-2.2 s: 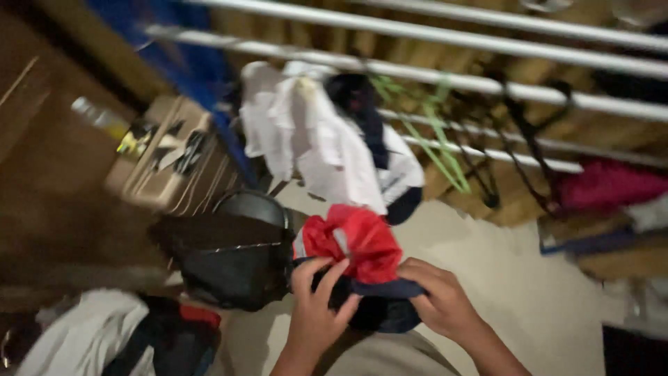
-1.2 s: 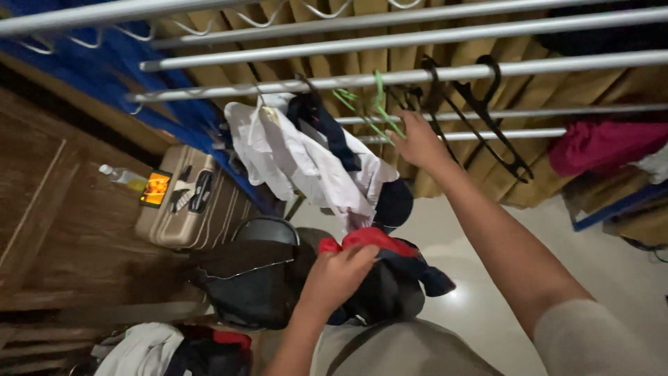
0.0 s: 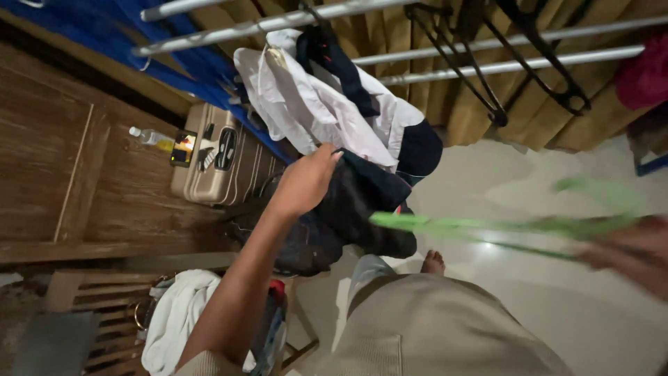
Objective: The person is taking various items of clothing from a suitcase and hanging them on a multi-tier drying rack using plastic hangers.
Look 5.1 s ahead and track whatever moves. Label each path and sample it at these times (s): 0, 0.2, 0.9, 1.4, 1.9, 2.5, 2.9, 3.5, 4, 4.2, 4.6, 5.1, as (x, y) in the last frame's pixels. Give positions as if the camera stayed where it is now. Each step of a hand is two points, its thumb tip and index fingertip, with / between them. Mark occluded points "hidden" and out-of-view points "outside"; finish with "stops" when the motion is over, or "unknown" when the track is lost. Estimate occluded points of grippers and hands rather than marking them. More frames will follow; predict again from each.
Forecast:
red and navy jacket: (365, 201) (385, 194) (422, 178) (373, 177) (381, 182) (404, 198) (454, 208) (440, 216) (481, 207) (481, 199) (509, 212) (569, 247)
green plastic hanger: (532, 228) (441, 234) (422, 222) (472, 210) (451, 220) (413, 182) (426, 183) (426, 189) (472, 185) (508, 183) (541, 190) (641, 226)
left hand: (341, 159)/(332, 167) (361, 154)/(360, 161) (399, 147)/(415, 139) (469, 216)/(463, 204) (435, 195)/(440, 200) (391, 180)/(402, 147) (432, 196)/(435, 198) (425, 199)/(432, 190) (453, 193)/(468, 158) (442, 184)/(436, 167) (469, 188)/(467, 181) (454, 198)/(442, 139)
right hand: (581, 248)/(570, 243) (482, 259)/(476, 255) (454, 238)/(433, 224) (471, 230)/(462, 222) (444, 230)/(445, 194) (493, 210)/(487, 205) (453, 227)/(440, 204) (454, 228)/(455, 238) (487, 199)/(493, 183) (523, 189)/(528, 184) (548, 205)/(550, 204) (631, 255)/(637, 239)

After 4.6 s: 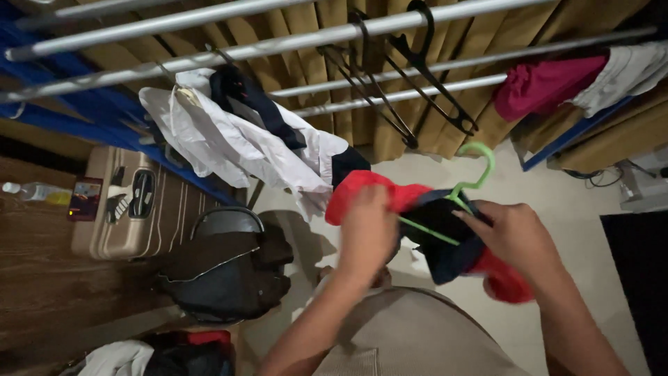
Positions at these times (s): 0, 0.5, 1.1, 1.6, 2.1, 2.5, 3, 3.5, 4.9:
red and navy jacket: (433, 225) (484, 249) (507, 244) (435, 206) (364, 158) (342, 136) (337, 136) (357, 137) (357, 137)
green plastic hanger: (454, 204) (530, 224) (554, 218) (431, 173) (344, 87) (306, 73) (300, 80) stops
dark brown jacket: (219, 263) (219, 263) (219, 263) (219, 263) (219, 263) (219, 263) (219, 263) (219, 263) (185, 276)
white and navy jacket: (311, 144) (311, 144) (311, 144) (280, 144) (283, 160) (294, 158) (307, 159) (308, 149) (308, 149)
left hand: (394, 213)/(392, 207) (383, 225)/(363, 171) (346, 199)/(342, 197) (329, 178)/(322, 170) (326, 229)/(333, 214) (338, 244)/(347, 236) (344, 255)/(353, 247) (313, 314)/(314, 313) (173, 272)/(184, 277)
right hand: (461, 219)/(462, 217) (528, 252)/(529, 238) (561, 235)/(565, 221) (436, 191)/(436, 180) (349, 101)/(346, 89) (309, 82)/(306, 71) (308, 104)/(311, 83) (377, 257)/(369, 252) (180, 272)/(172, 269)

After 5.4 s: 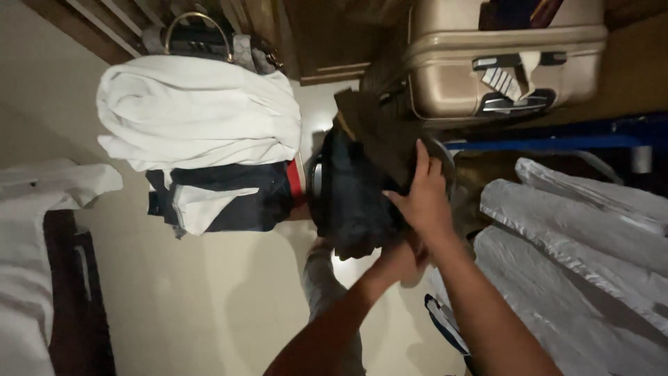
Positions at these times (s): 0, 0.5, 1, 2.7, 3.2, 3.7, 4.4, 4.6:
dark brown jacket: (388, 157) (482, 322) outside outside outside outside outside outside
left hand: (432, 256)/(429, 251) (427, 296)/(436, 277) outside outside outside outside outside outside
right hand: (389, 189)/(421, 140) outside/(539, 334) outside outside outside outside outside outside

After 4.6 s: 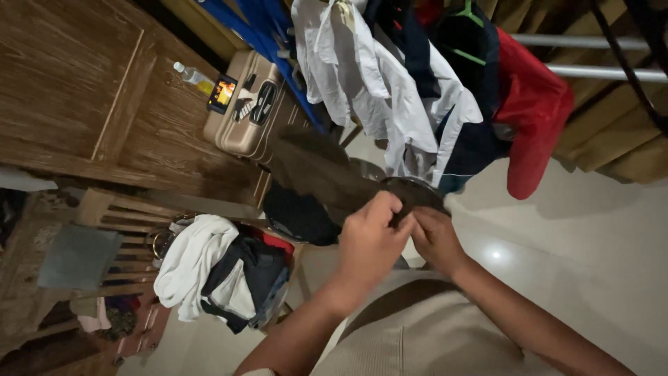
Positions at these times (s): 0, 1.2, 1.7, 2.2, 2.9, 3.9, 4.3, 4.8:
red and navy jacket: (506, 89) (506, 89) (506, 89) (506, 89) (506, 89) (482, 96) (443, 103) (432, 114)
dark brown jacket: (344, 188) (435, 186) (478, 194) (550, 223) (557, 255) outside (623, 156) (565, 131)
black plastic hanger: (415, 193) (466, 154) (482, 164) (529, 197) (633, 252) outside outside (624, 11)
left hand: (404, 215)/(394, 211) (415, 188)/(420, 145) (424, 206)/(426, 172) (495, 231)/(477, 209) (498, 259)/(491, 200) (488, 133)/(491, 133) (428, 181)/(431, 174) (402, 215)/(418, 209)
right hand: (407, 215)/(404, 229) (506, 194)/(513, 192) (470, 230)/(477, 239) (557, 240)/(582, 178) (619, 278)/(655, 299) outside outside (620, 52)/(622, 72)

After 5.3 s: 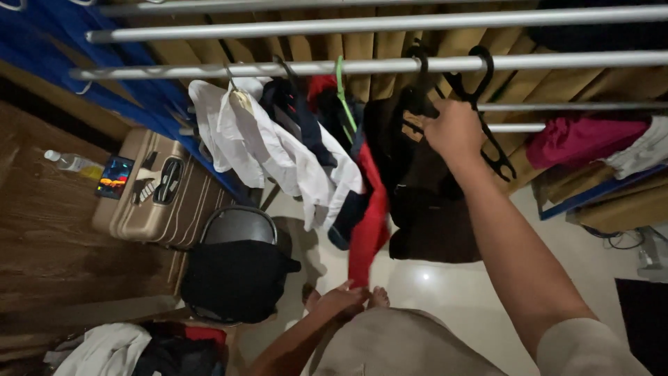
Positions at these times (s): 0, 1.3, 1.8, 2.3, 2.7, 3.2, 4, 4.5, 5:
red and navy jacket: (363, 183) (390, 197) (380, 168) (390, 187) stops
dark brown jacket: (423, 183) (437, 178) (445, 176) stops
black shirt with white print: (235, 280) (235, 280) (235, 280) (235, 280) (235, 280) (212, 274) (274, 284) (364, 293) (428, 297)
left hand: (356, 281)/(365, 275) (397, 182)/(401, 162) (394, 226)/(406, 205) (282, 336)/(282, 334) (249, 313)/(249, 313) (213, 293)/(199, 309) (251, 346)/(282, 326) (300, 297)/(298, 273) (386, 301)/(389, 301)
right hand: (433, 116)/(434, 127) (480, 206)/(484, 197) (474, 243)/(488, 241) (420, 326)/(420, 336) (345, 286)/(349, 290) (319, 295)/(326, 302) (301, 261)/(306, 221) (397, 288)/(383, 286) (464, 322)/(472, 318)

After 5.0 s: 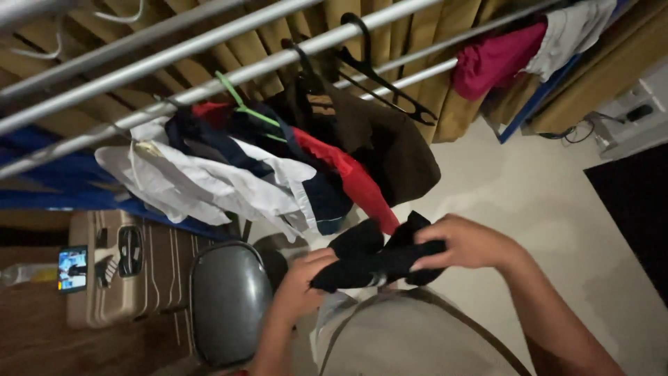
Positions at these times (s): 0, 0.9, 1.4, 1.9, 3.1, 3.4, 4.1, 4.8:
black plastic hanger: (376, 75) (373, 72) (397, 66) (475, 186) (430, 159) (412, 172) (421, 159) (351, 214)
black shirt with white print: (376, 259) (350, 251) (326, 284) (316, 259) (344, 257) (341, 260) (338, 260) (335, 262)
left hand: (337, 280)/(340, 279) (305, 277)/(335, 247) (293, 286)/(305, 257) (307, 262)/(313, 243) (338, 246)/(345, 233) (333, 248)/(346, 228) (320, 256)/(335, 232) (298, 253)/(301, 242)
right hand: (415, 269)/(422, 262) (383, 81)/(395, 59) (429, 88)/(420, 71) (471, 229)/(460, 231) (388, 214)/(382, 218) (373, 224)/(367, 227) (410, 184)/(406, 177) (376, 234)/(373, 237)

